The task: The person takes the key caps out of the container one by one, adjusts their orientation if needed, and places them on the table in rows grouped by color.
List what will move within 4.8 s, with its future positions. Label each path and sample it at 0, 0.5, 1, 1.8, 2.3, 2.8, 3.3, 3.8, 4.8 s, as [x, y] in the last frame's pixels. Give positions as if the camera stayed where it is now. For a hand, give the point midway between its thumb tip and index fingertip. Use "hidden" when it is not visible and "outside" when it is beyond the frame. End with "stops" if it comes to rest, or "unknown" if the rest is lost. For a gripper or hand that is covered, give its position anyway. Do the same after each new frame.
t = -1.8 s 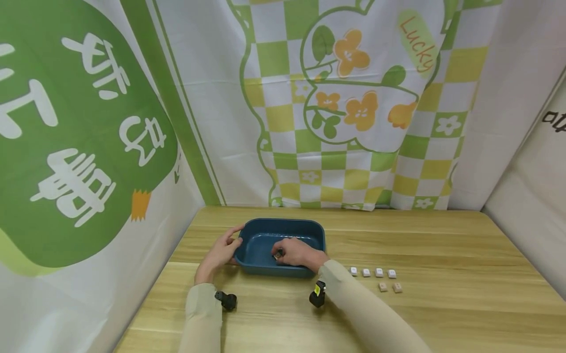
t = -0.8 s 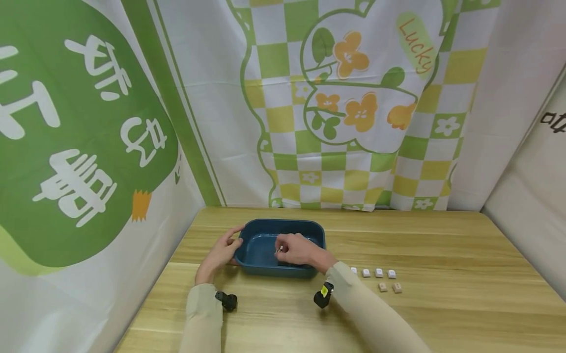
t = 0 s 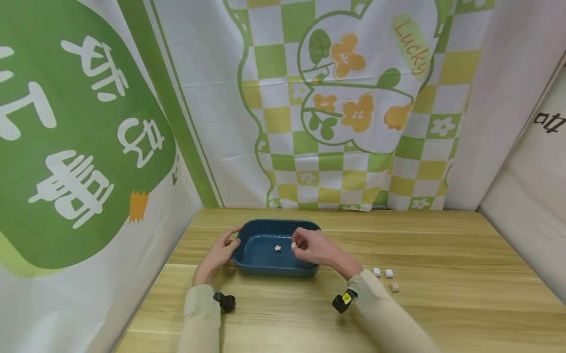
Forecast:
beige key cap: [294, 245] [314, 243] [329, 248] [350, 257] [358, 264] [364, 269] [364, 278] [366, 286] [367, 286]
right hand: [285, 245] [303, 245] [319, 248] [338, 257] [347, 263] [353, 269] [353, 276] [353, 282] [356, 281]

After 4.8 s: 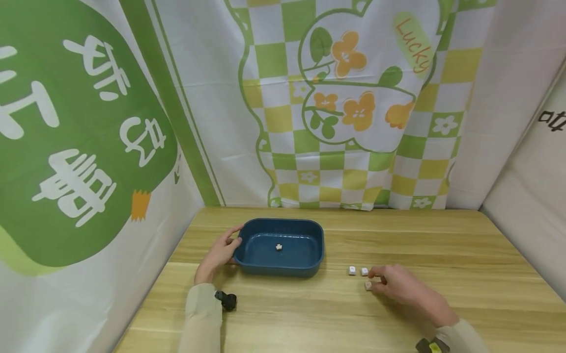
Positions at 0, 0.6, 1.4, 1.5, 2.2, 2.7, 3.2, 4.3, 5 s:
right hand: [357, 279] [340, 265] [299, 252] [297, 251] [277, 250] [272, 249] stops

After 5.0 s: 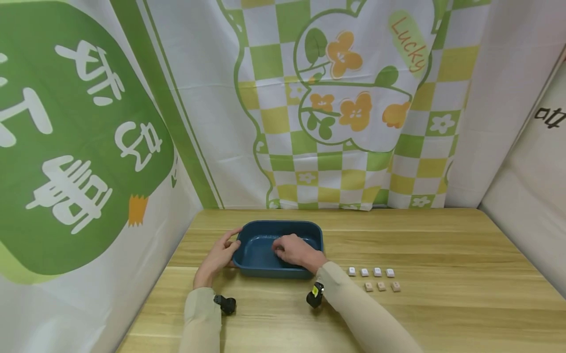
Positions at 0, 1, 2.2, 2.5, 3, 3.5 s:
beige key cap: hidden [290, 242] [332, 254] [340, 260] [351, 273] [353, 282]
right hand: [267, 250] [279, 241] [318, 253] [328, 260] [338, 271] [341, 278]

